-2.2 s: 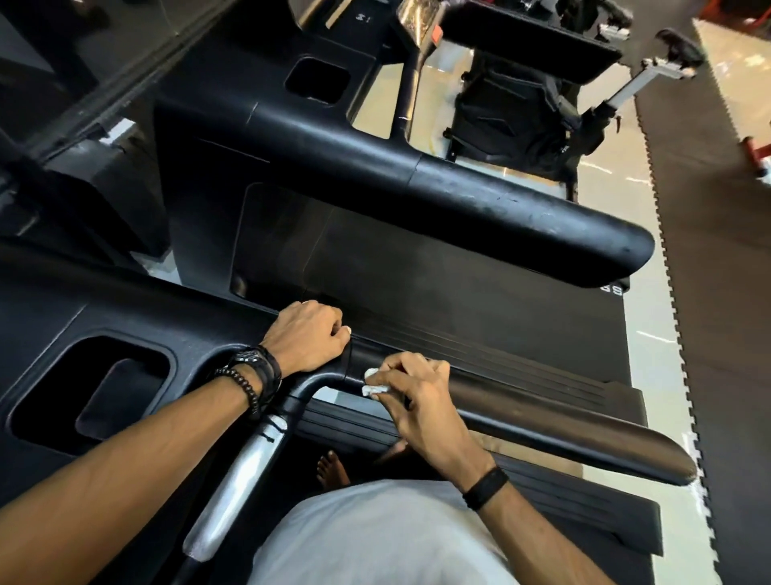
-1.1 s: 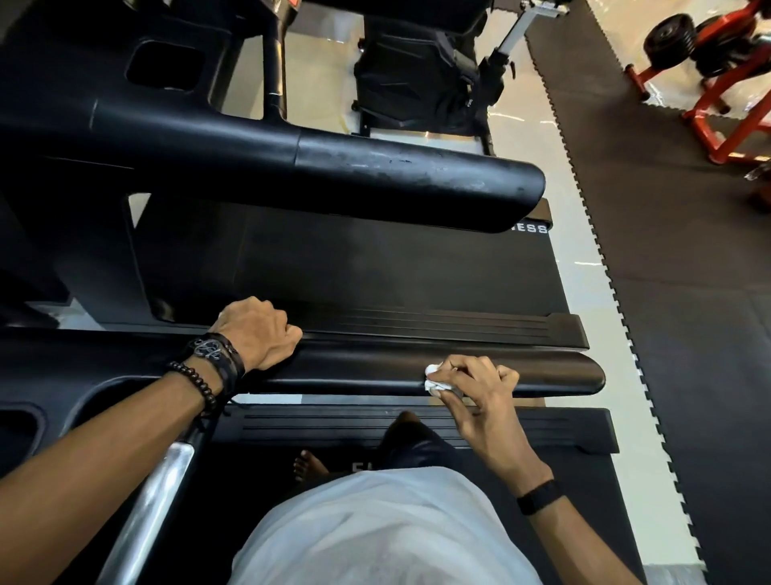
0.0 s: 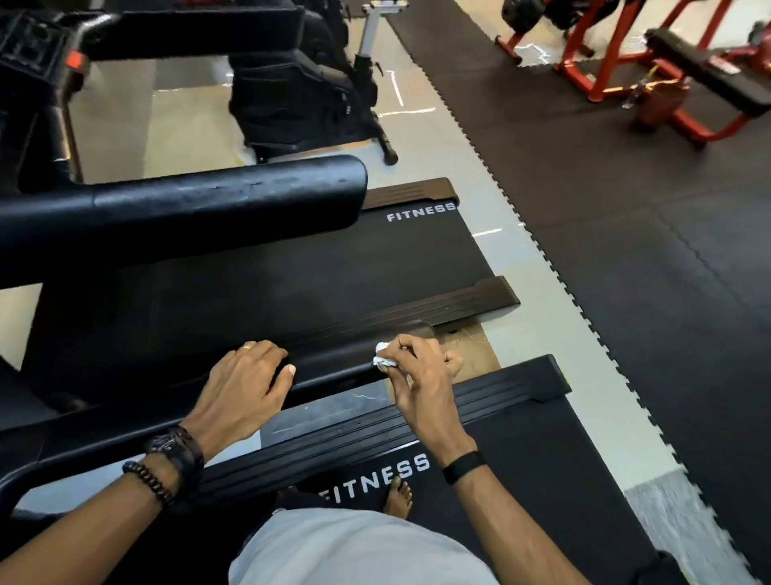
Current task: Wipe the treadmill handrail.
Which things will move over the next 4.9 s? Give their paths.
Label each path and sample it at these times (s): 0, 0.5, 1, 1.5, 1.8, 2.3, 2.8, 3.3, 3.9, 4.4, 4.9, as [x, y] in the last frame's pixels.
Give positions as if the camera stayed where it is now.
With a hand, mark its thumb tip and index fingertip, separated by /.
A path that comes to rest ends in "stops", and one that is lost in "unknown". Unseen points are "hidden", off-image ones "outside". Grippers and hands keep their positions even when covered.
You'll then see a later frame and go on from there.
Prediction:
small crumpled white wipe: [383, 356] [424, 349] [425, 360] [433, 344] [431, 358] [408, 370] [407, 368] [414, 370] [371, 388] [351, 396] [317, 400]
left hand: [291, 364]/[285, 362] [371, 353]/[380, 335] [384, 353]/[391, 336] [385, 356]/[391, 336] [385, 356]/[391, 335] [384, 354]/[393, 334] [385, 354]/[393, 335] [387, 352]/[393, 334] [386, 355]/[393, 336] [385, 353]/[392, 336] [357, 353]/[368, 342]
right hand: [389, 366]/[380, 351] [419, 362]/[430, 340] [452, 360]/[425, 340] [477, 346]/[429, 324] [483, 372]/[433, 339] [441, 390]/[419, 360] [435, 380]/[423, 362] [448, 383]/[423, 367] [421, 382]/[378, 367] [403, 387]/[355, 373] [364, 397]/[317, 381]

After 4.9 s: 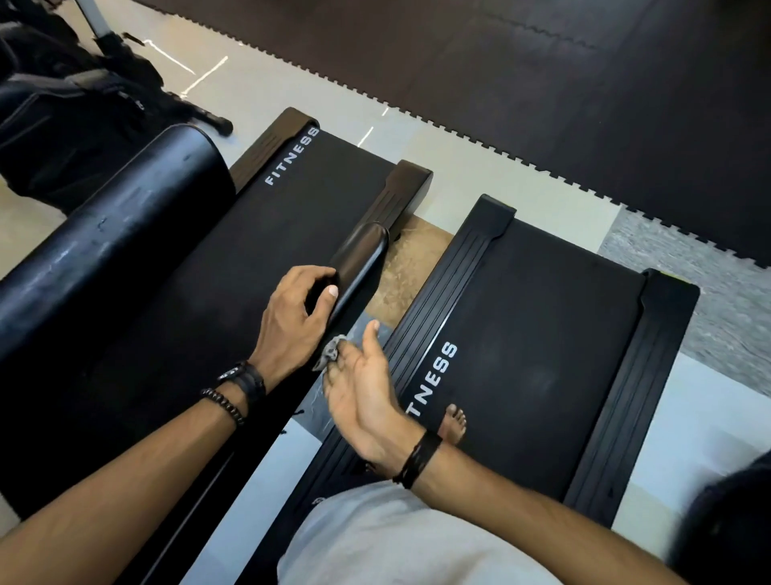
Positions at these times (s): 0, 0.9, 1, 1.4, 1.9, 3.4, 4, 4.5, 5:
small crumpled white wipe: [330, 351] [330, 360] [317, 363] [311, 378] [314, 374] [302, 392] [276, 428] [294, 357] [263, 403]
left hand: [331, 288]/[333, 274] [301, 326]/[308, 306] [301, 326]/[308, 306] [301, 326]/[307, 308] [293, 331]/[298, 318] [280, 356]/[288, 334] [241, 402]/[254, 381] [241, 399]/[253, 381] [222, 395]/[216, 379]
right hand: [366, 315]/[317, 338] [362, 328]/[320, 346] [355, 328]/[306, 348] [351, 336]/[306, 376] [362, 324]/[315, 352] [345, 342]/[295, 376] [311, 368]/[269, 414] [266, 391]/[307, 339] [269, 396]/[260, 397]

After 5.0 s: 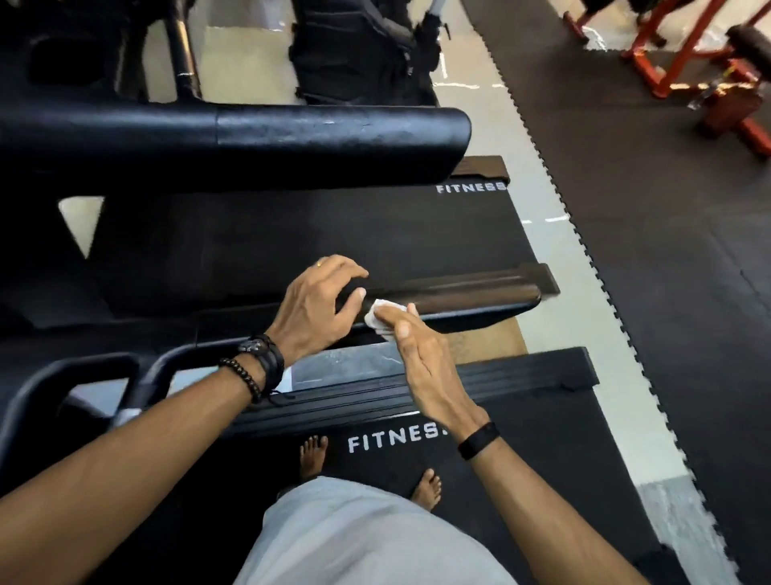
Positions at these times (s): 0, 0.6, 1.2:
small crumpled white wipe: [383, 317] [405, 319] [363, 341]
left hand: [358, 288]/[360, 275] [394, 336]/[397, 319] [366, 344]/[365, 339]
right hand: [403, 317]/[376, 312] [427, 271]/[394, 280] [408, 296]/[370, 312]

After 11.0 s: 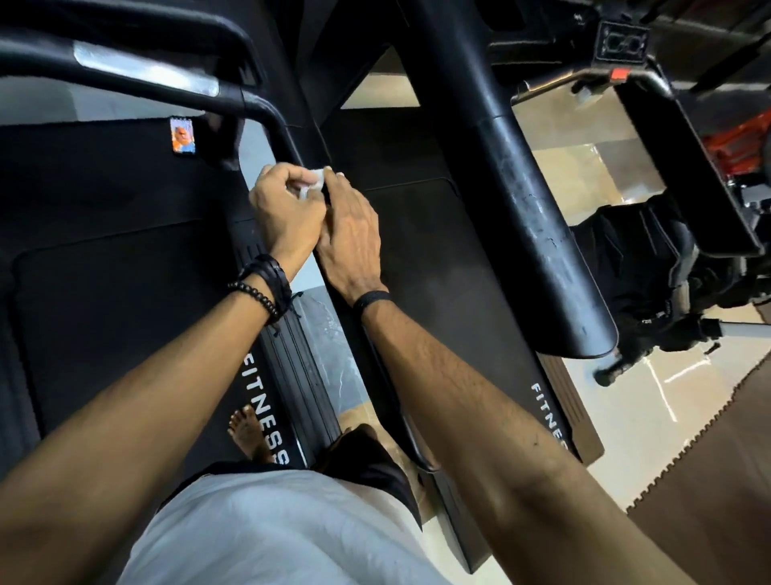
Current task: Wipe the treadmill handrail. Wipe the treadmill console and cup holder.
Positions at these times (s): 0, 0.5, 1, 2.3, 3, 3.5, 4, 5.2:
small crumpled white wipe: hidden hidden [374, 310] [223, 40] outside outside [227, 12] [276, 33]

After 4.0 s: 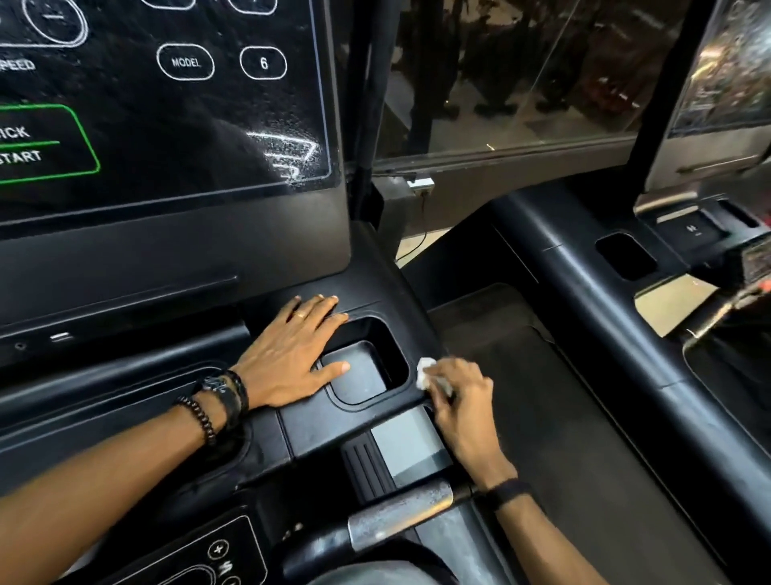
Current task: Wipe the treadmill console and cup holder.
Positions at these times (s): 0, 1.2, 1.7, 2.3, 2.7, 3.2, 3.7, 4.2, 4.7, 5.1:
small crumpled white wipe: [428, 374] [460, 365] [461, 373] [514, 463] [521, 480] [508, 448] [493, 425] [503, 437] [510, 449] [499, 429]
left hand: [347, 362]/[338, 315] [364, 360]/[360, 315] [398, 361]/[400, 314] [436, 360]/[442, 339] stops
right hand: [434, 383]/[426, 376] [458, 365]/[458, 369] [459, 388]/[457, 387] [517, 455]/[509, 459] [522, 475]/[517, 475] [509, 451]/[505, 449] [495, 439]/[492, 439] [505, 440]/[501, 440] [516, 456]/[512, 455] [504, 438]/[501, 441]

